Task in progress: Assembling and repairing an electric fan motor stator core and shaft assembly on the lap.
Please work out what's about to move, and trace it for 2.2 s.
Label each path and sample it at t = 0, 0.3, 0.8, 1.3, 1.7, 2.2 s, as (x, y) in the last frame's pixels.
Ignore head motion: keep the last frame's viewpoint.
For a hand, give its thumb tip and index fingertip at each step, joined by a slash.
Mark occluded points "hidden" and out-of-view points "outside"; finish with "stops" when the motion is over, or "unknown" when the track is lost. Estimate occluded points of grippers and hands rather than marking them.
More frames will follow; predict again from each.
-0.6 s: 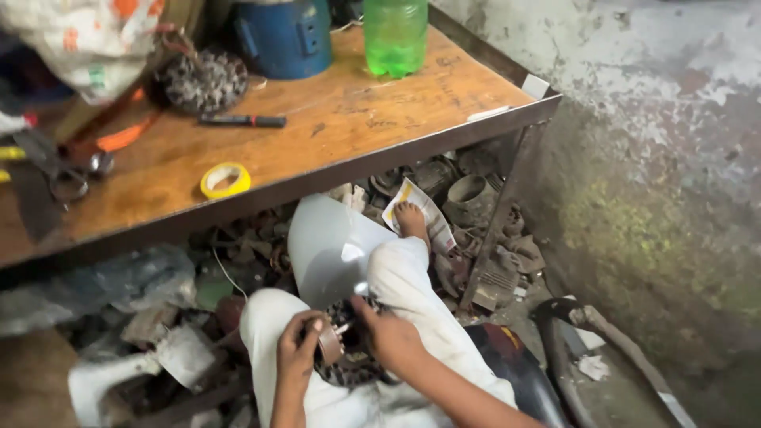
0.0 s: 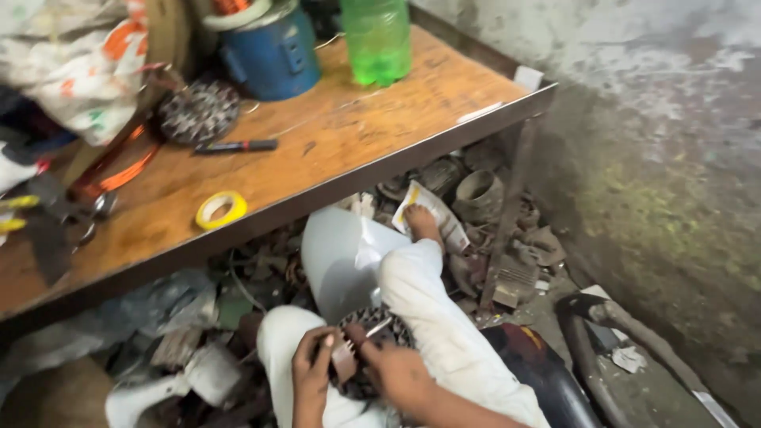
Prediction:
round black motor stator core: (372, 350) (372, 348) (364, 355) (368, 352) (369, 349) (359, 357)
right hand: (373, 367)/(356, 335) (378, 365)/(361, 324) (379, 352)/(364, 320) (378, 361)/(363, 330) (380, 357)/(361, 322) (384, 348)/(365, 323)

